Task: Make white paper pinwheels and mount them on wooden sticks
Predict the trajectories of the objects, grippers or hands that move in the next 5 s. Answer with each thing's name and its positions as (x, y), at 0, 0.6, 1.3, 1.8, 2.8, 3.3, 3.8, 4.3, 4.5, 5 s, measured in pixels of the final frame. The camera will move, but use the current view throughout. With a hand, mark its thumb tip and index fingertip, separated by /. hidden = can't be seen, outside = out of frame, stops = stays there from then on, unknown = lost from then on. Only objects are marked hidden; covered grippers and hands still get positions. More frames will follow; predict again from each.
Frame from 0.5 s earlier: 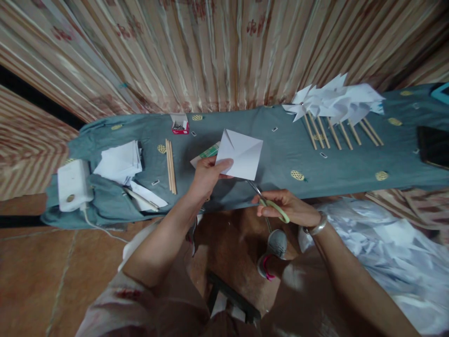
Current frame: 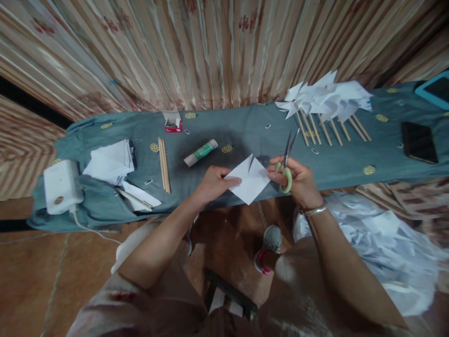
white paper square with diagonal slits: (248, 179) (247, 159) (225, 149) (232, 154) (231, 153) (231, 154) (233, 155) (235, 156) stops
green-handled scissors: (285, 163) (278, 162) (248, 195) (246, 194) stops
left hand: (242, 181)/(238, 182) (257, 179)/(251, 173) (233, 159)/(227, 153) (238, 164)/(232, 160) (235, 165)/(231, 164) (236, 166)/(232, 166) (237, 167)/(234, 169) stops
right hand: (267, 175)/(271, 164) (256, 168)/(265, 165) (243, 202)/(238, 199) (240, 203)/(238, 202) stops

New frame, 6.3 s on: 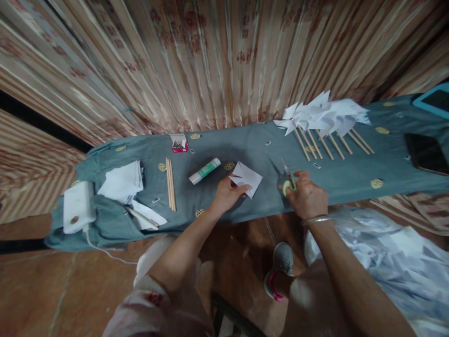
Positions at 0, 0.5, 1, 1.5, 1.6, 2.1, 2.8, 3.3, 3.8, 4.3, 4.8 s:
green-handled scissors: (288, 178) (274, 170) (265, 170) stops
green and white glue stick: (205, 171) (207, 169) (214, 168) (241, 180) (249, 177) (260, 170) (254, 163) (249, 163) (246, 163) (244, 167) (250, 166)
white glue stick cap: (194, 179) (199, 181) (206, 184) (223, 185) (220, 182) (206, 175) stops
left hand: (252, 186)/(247, 182) (207, 175)/(204, 164) (215, 173)/(216, 176) (234, 187)/(234, 183) (229, 184)/(228, 179) (203, 179)/(210, 165) (247, 205)/(248, 186) stops
right hand: (286, 185)/(295, 176) (273, 180)/(284, 173) (260, 176)/(261, 174) (248, 176)/(248, 183) (256, 170)/(253, 179) (258, 170)/(258, 173) (243, 171)/(251, 172) (238, 171)/(249, 171) (236, 172)/(247, 172) (234, 175)/(245, 174) (240, 175)/(251, 174)

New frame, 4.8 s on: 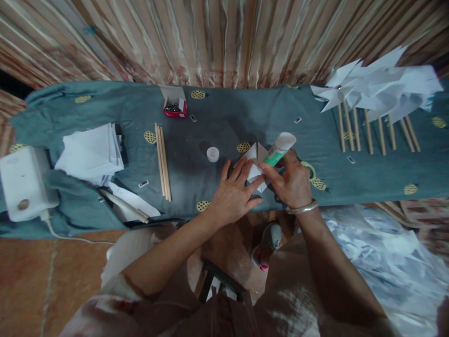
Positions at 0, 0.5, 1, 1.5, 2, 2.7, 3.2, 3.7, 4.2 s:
green and white glue stick: (277, 153) (277, 149) (273, 147) (269, 151) (274, 153) (275, 147) (296, 142) (320, 149) (292, 166)
white glue stick cap: (213, 154) (213, 154) (213, 154) (213, 154) (213, 154) (213, 154) (213, 154) (228, 160) (247, 168)
left hand: (260, 200)/(263, 177) (260, 200)/(263, 178) (261, 201)/(264, 178) (260, 200)/(261, 180) (259, 200)/(263, 178) (259, 201)/(264, 178) (258, 200)/(264, 178) (222, 161)/(226, 146) (254, 179)/(249, 161)
right hand: (260, 164)/(270, 162) (259, 158)/(270, 157) (256, 156)/(266, 155) (254, 161)/(263, 160) (257, 164)/(268, 164) (259, 158)/(269, 157) (277, 147)/(278, 151) (325, 143)/(309, 148) (303, 167)/(295, 165)

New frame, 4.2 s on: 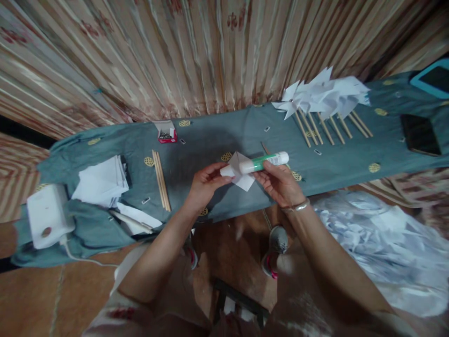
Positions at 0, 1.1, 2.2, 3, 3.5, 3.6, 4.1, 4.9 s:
green and white glue stick: (260, 164) (253, 169) (204, 159) (199, 163) stops
white glue stick cap: (227, 171) (232, 174) hidden (186, 171) stops
left hand: (233, 179)/(230, 166) (238, 183)/(234, 167) (218, 180)/(217, 164) (242, 188)/(243, 184) (242, 185)/(242, 184) (243, 187)/(243, 187) (243, 195)/(247, 188) (241, 189)/(246, 189)
right hand: (265, 162)/(263, 162) (251, 169)/(251, 169) (258, 186)/(250, 178) (258, 187)/(249, 179) (259, 187)/(250, 180) (257, 189)/(250, 183) (248, 188)/(247, 189) (248, 187)/(249, 189)

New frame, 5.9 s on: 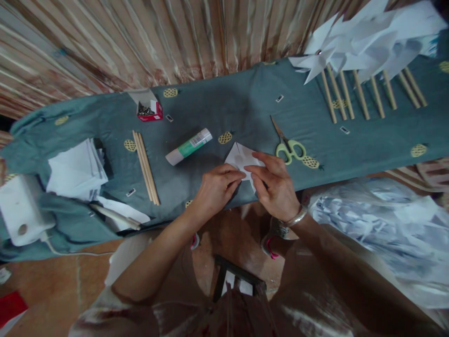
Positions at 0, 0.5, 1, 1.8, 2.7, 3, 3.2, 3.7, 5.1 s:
white paper square with diagonal slits: (243, 164) (243, 164) (242, 164) (245, 164) (238, 168) (236, 170) (237, 170) (237, 169) (233, 167)
left hand: (240, 179)/(248, 179) (240, 179)/(247, 179) (240, 180)/(247, 180) (242, 182)/(245, 178) (240, 186)/(243, 178) (225, 179)/(228, 174) (226, 176)/(227, 177) stops
right hand: (255, 175)/(243, 171) (259, 173)/(246, 166) (257, 177)/(241, 173) (262, 168)/(253, 148) (264, 175)/(255, 165) (262, 176)/(253, 167) (261, 175)/(252, 168) (258, 175)/(250, 170) (243, 182)/(228, 176)

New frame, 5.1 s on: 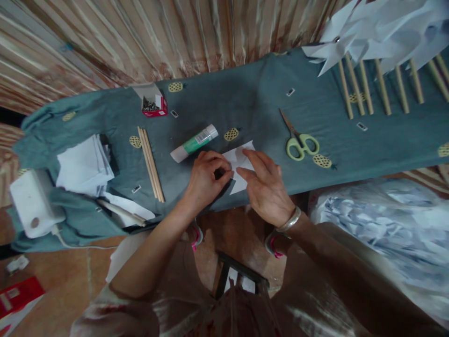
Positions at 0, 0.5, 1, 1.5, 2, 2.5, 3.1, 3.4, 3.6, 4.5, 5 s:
white paper square with diagonal slits: (239, 165) (239, 165) (242, 168) (242, 168) (238, 163) (240, 176) (239, 178) (239, 177) (237, 176) (239, 175) (241, 174)
left hand: (232, 171)/(230, 173) (231, 172)/(234, 173) (232, 174)/(235, 171) (239, 185)/(235, 174) (244, 187)/(246, 182) (235, 197)/(241, 195) (238, 202)/(240, 198) (237, 199)/(240, 196) (236, 198)/(240, 193) stops
right hand: (249, 181)/(234, 175) (250, 179)/(235, 171) (252, 155)/(244, 137) (264, 175)/(255, 163) (274, 180)/(259, 166) (255, 198)/(249, 187) (247, 204)/(248, 197) (247, 200)/(247, 197) (246, 193)/(245, 194) (247, 198)/(246, 196) (249, 193)/(247, 191)

